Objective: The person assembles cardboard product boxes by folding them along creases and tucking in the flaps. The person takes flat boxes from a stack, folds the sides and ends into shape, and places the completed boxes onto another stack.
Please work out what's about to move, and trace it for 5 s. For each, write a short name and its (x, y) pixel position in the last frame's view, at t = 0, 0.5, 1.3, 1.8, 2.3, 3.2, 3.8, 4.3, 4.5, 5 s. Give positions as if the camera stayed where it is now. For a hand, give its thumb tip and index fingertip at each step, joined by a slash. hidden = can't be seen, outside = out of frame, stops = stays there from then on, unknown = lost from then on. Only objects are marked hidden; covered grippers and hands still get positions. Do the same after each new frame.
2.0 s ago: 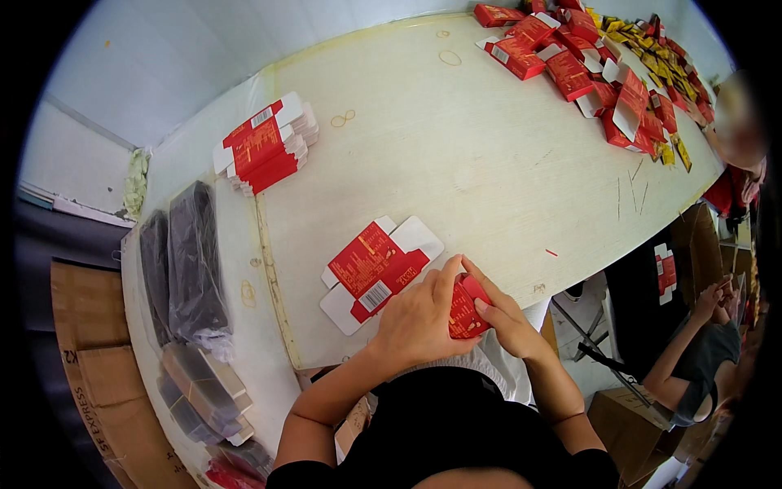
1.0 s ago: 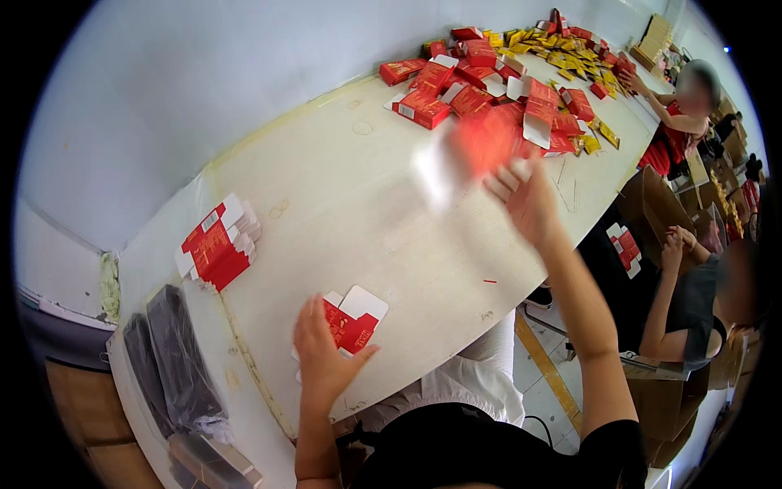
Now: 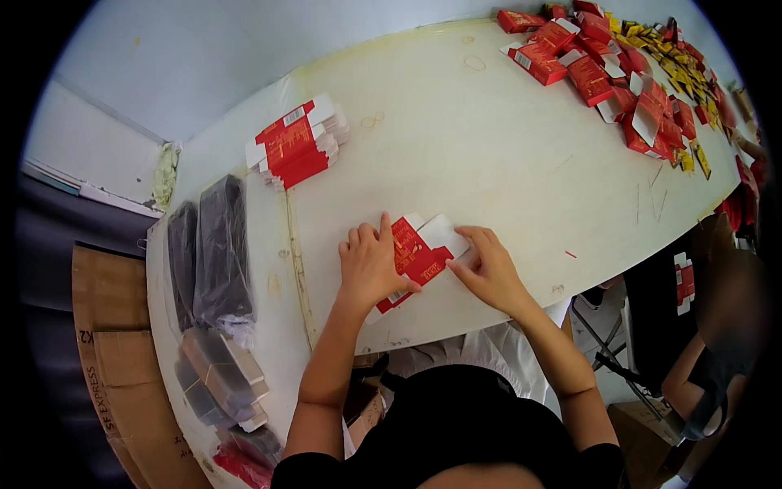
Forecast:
red cardboard product box: (407, 260) (434, 256) (480, 279) (478, 287) (494, 280) (500, 292) (498, 282) hidden hidden hidden
stack of flat red boxes: (295, 145) (295, 145) (295, 145) (295, 145) (295, 145) (295, 145) (295, 145) (295, 145) (297, 144) (334, 146)
left hand: (416, 292)/(382, 217) (445, 295)/(406, 215) (484, 312)/(478, 230) (484, 315)/(480, 252) (498, 308)/(492, 230) (508, 316)/(499, 239) (485, 310)/(472, 235) (268, 200)/(229, 180) (289, 167)/(257, 145) (323, 170)/(307, 142)
right hand: (455, 263)/(459, 232) (473, 236)/(467, 231) (518, 258)/(491, 257) (482, 273)/(476, 238) (500, 271)/(495, 238) (503, 290)/(509, 246) (531, 244)/(519, 234) (622, 117)/(617, 117) (535, 190)/(531, 181) (458, 165)/(462, 145)

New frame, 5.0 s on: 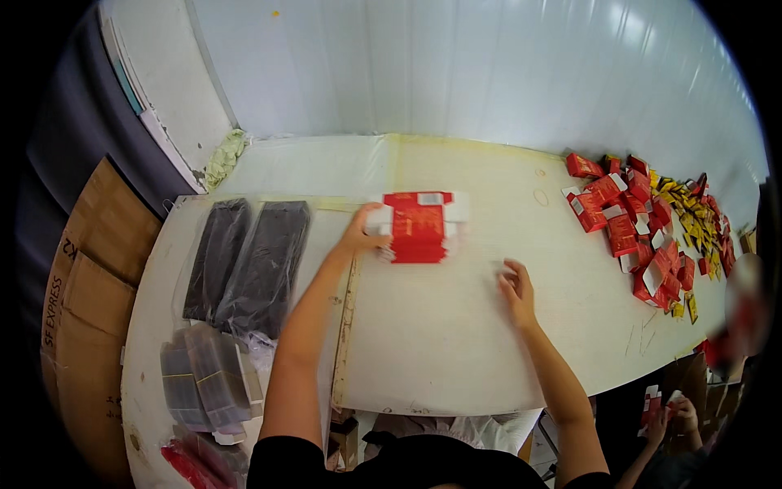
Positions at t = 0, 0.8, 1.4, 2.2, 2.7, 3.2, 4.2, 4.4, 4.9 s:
stack of flat red boxes: (417, 227) (492, 371) (490, 379) (472, 417) (462, 377) (481, 389) (504, 360) (504, 358) (470, 377)
left hand: (390, 241)/(384, 209) (485, 377)/(478, 367) (497, 385)/(483, 344) (472, 415)/(481, 387) (450, 366)/(473, 352) (464, 377)/(492, 362) (490, 351)/(509, 343) (491, 350)/(511, 340) (448, 362)/(484, 351)
right hand: (504, 280)/(510, 265) (510, 378)/(536, 358) (526, 380)/(543, 359) (510, 435)/(518, 431) (531, 403)/(548, 408) (548, 357)/(566, 365) (562, 333)/(565, 338) (559, 339)/(565, 340) (554, 334)/(553, 334)

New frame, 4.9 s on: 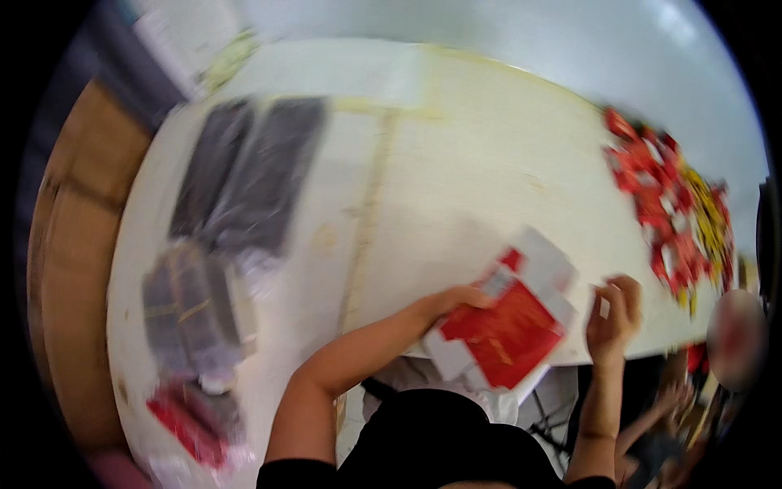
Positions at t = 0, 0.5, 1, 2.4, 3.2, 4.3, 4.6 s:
stack of flat red boxes: (503, 324) (491, 320) (510, 279) (515, 273) (490, 275) (510, 273) (510, 273)
red cardboard product box: hidden hidden hidden hidden (494, 259) (540, 336) (548, 358)
left hand: (486, 303)/(520, 296) (466, 288)/(502, 281) (489, 266)/(520, 260) (518, 257)/(530, 256) (476, 293)/(478, 220) (500, 360)/(555, 315) (515, 384)/(569, 344)
right hand: (600, 291)/(601, 291) (622, 317)/(594, 316) (586, 305)/(585, 306) (528, 243)/(530, 212) (513, 294)/(540, 276) (539, 355)/(573, 331) (544, 380)/(572, 365)

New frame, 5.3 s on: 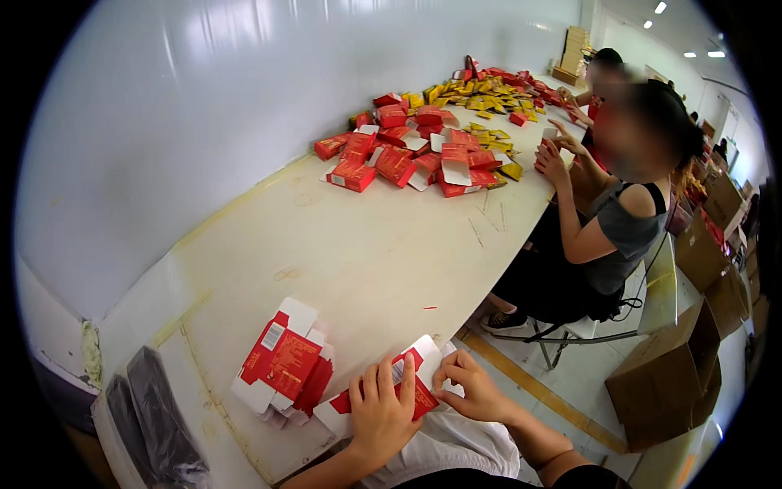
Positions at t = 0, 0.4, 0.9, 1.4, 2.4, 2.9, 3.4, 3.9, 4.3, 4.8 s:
red cardboard product box: (393, 389) (403, 384) (433, 382) (435, 392) (442, 414) (440, 148) (410, 140) stops
red cardboard product box: hidden hidden hidden hidden (285, 355) (285, 355) (278, 353) (340, 362) (404, 375) (401, 382)
left hand: (415, 410)/(409, 358) (428, 410)/(410, 349) (441, 402)/(409, 343) (446, 412)/(415, 358) (453, 425)/(424, 362) (348, 378)/(292, 319) (313, 375)/(260, 315) (361, 391)/(321, 330) (418, 403)/(399, 343) (416, 414)/(403, 355)
right hand: (436, 396)/(436, 386) (450, 408)/(434, 379) (450, 376)/(496, 320) (436, 390)/(416, 355) (439, 413)/(424, 383) (486, 164)/(469, 175) (435, 322)/(424, 301) (384, 355)/(369, 329) (429, 381)/(421, 349) (435, 391)/(425, 354)

